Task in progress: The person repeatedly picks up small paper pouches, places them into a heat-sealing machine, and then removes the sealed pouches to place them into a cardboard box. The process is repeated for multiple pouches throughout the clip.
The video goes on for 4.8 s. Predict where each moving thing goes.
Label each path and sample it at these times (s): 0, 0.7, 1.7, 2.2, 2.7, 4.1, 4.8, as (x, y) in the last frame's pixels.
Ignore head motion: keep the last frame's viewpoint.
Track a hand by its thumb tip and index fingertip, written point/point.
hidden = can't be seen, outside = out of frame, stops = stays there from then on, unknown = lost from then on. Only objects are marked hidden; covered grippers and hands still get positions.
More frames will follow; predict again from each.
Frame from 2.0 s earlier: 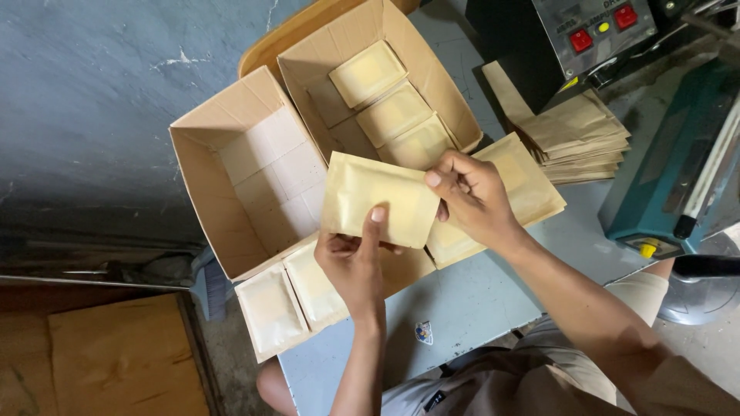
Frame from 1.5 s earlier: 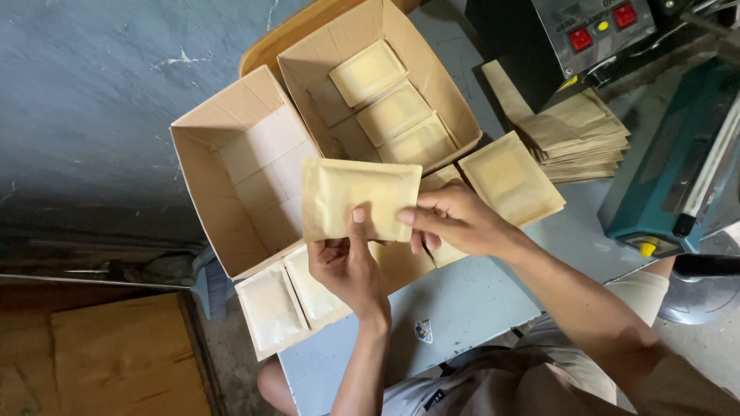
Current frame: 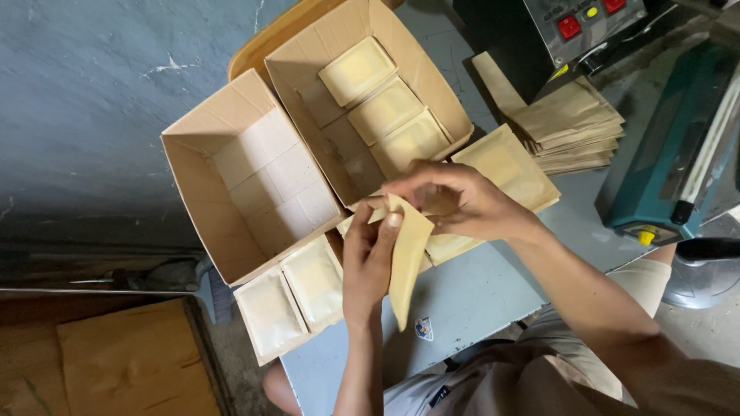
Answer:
tan paper pouch: (407, 257) (378, 199) (403, 179) (341, 210) (333, 260) (324, 274) (315, 280)
left hand: (397, 216)/(399, 202) (332, 219)/(359, 216) (384, 220)/(371, 222) (273, 255)/(285, 255) (237, 347)/(215, 337) (273, 347)/(265, 334) (332, 262)/(319, 241)
right hand: (415, 228)/(394, 192) (414, 188)/(438, 205) (439, 154)/(442, 163) (373, 236)/(361, 200) (318, 289)/(307, 268) (322, 344)/(288, 338) (348, 207)/(331, 187)

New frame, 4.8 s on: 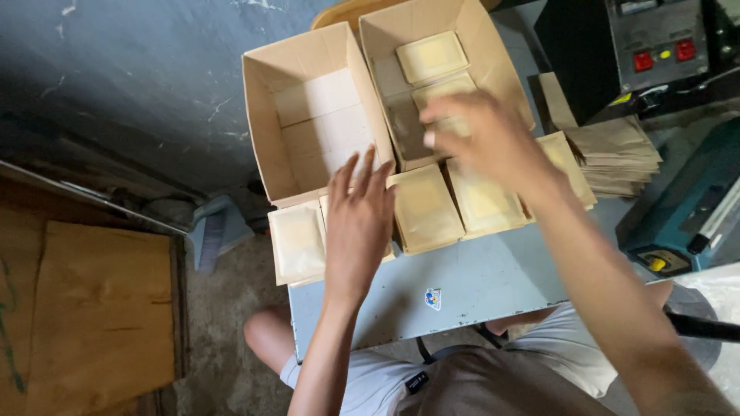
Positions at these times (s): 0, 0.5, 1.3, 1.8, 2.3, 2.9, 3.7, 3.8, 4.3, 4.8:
tan paper pouch: (431, 57) (422, 59) (428, 56) (420, 23) (433, 169) (503, 178) (557, 210) (560, 218) (584, 202) (596, 211)
left hand: (399, 186)/(394, 163) (420, 176)/(410, 159) (418, 179)/(409, 158) (424, 171)/(419, 149) (449, 171)/(429, 160) (534, 198)/(509, 179) (537, 210)/(520, 232) (548, 222)/(528, 200) (578, 225)/(555, 257) (609, 223)/(584, 200)
right hand: (431, 138)/(423, 116) (445, 77)/(422, 51) (445, 47)/(419, 39) (427, 29)/(438, 5) (464, 171)/(467, 155) (566, 206)/(553, 227) (653, 221)/(661, 219) (654, 223)/(662, 214) (679, 211)/(677, 212) (694, 216)/(680, 246)

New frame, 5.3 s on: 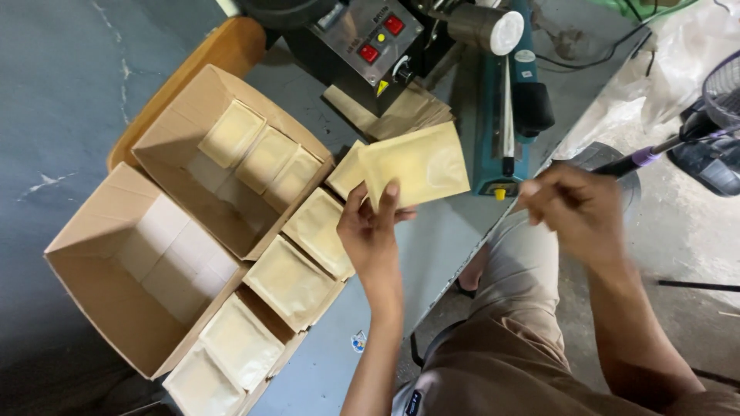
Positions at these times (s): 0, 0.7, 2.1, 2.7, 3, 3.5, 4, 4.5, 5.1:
tan paper pouch: (414, 168) (479, 124) (473, 109) (470, 108) (470, 106) (473, 106) (465, 102) (451, 103) (481, 114)
teal heat sealer lever arm: (526, 79) (524, 72) (513, 94) (511, 93) (510, 94) (513, 92) (528, 71) stops
left hand: (392, 185)/(388, 186) (458, 126)/(445, 109) (461, 118)/(435, 91) (466, 140)/(449, 90) (456, 136)/(451, 89) (449, 136)/(458, 91) (436, 120)/(435, 113) (428, 100)/(406, 94) (471, 118)/(441, 92)
right hand: (525, 188)/(523, 202) (536, 115)/(532, 95) (510, 150)/(512, 147) (507, 148)/(510, 143) (504, 149)/(506, 142) (508, 146)/(509, 140) (545, 105)/(540, 99) stops

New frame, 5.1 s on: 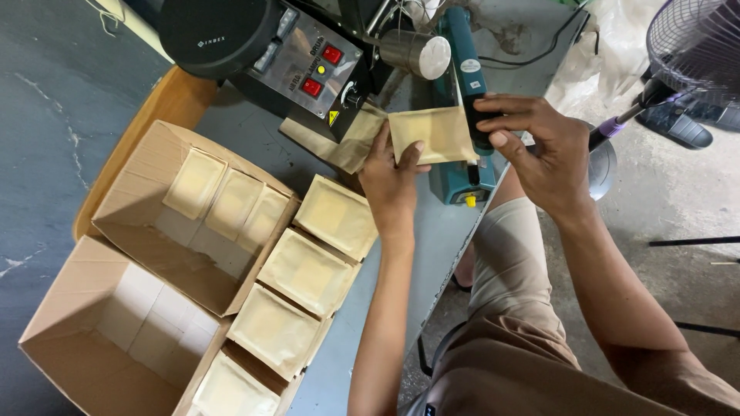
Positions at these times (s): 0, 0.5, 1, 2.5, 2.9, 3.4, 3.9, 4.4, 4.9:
tan paper pouch: (431, 136) (425, 132) (421, 134) (418, 134) (418, 134) (419, 135) (357, 163) (235, 252) (216, 298)
teal heat sealer lever arm: (472, 81) (468, 92) (464, 101) (466, 104) (466, 102) (466, 95) (469, 80) (470, 97) (470, 97)
left hand: (421, 143)/(388, 120) (418, 142)/(383, 118) (416, 137)/(380, 113) (416, 147)/(382, 117) (416, 147)/(382, 117) (415, 146)/(376, 114) (346, 192)/(319, 174) (241, 293)/(214, 280) (189, 321)/(210, 320)
right hand: (489, 127)/(479, 122) (476, 148)/(471, 139) (463, 165)/(466, 155) (461, 173)/(467, 165) (462, 171)/(468, 164) (465, 159)/(469, 152) (492, 128)/(487, 127) (281, 221)/(300, 229) (193, 254)/(230, 256)

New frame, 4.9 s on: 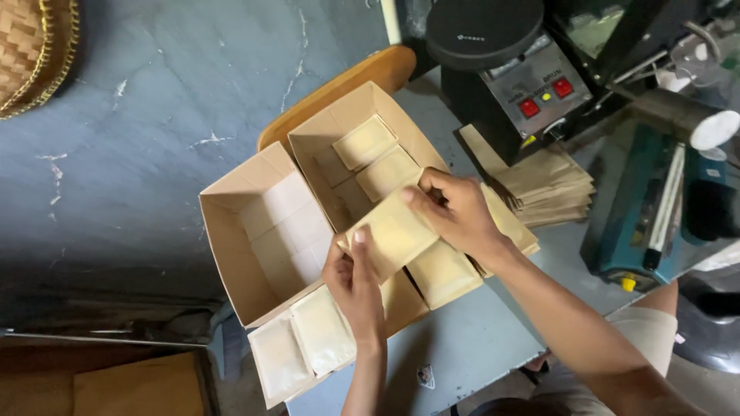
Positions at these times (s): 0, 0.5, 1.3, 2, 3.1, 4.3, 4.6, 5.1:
tan paper pouch: (391, 232) (399, 255) (400, 241) (389, 253) (399, 276) (355, 240) (352, 239) (375, 239)
left hand: (356, 239)/(368, 248) (369, 247)/(374, 277) (391, 255)/(385, 286) (391, 260)/(382, 255) (373, 257)/(377, 281) (352, 253)/(348, 255) (348, 256)/(345, 258) (369, 249)/(366, 250)
right hand: (404, 189)/(425, 206) (397, 225)/(402, 201) (409, 214)/(405, 194) (402, 233)/(419, 238) (391, 247)/(399, 245) (394, 240)/(408, 251) (395, 241)/(410, 251) (396, 246)/(407, 232)

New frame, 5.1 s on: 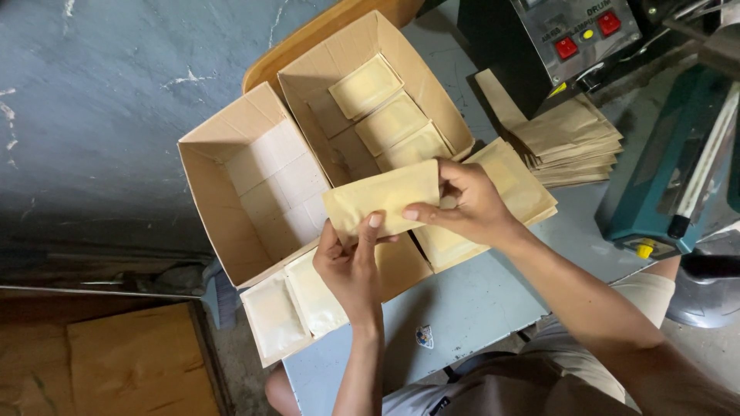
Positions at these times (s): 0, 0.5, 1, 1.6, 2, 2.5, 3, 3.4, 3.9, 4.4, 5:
tan paper pouch: (383, 201) (401, 213) (394, 220) (396, 195) (403, 198) (366, 196) (392, 219) (390, 224) (398, 185) (400, 177) (445, 140)
left hand: (376, 213)/(371, 213) (390, 223)/(383, 232) (348, 216)/(371, 223) (345, 214)/(357, 218) (307, 224)/(348, 208) (340, 212)/(344, 210) (368, 215)/(375, 230) (344, 220)/(372, 231) (389, 222)/(376, 217) (391, 222)/(383, 216) (238, 317)/(239, 305)
right hand: (405, 210)/(419, 194) (410, 204)/(423, 200) (399, 228)/(411, 212) (418, 194)/(426, 173) (416, 205)/(423, 200) (435, 186)/(437, 131) (413, 195)/(426, 203) (412, 198)/(418, 205) (441, 167)/(447, 175) (415, 196)/(425, 170) (462, 171)/(469, 150)

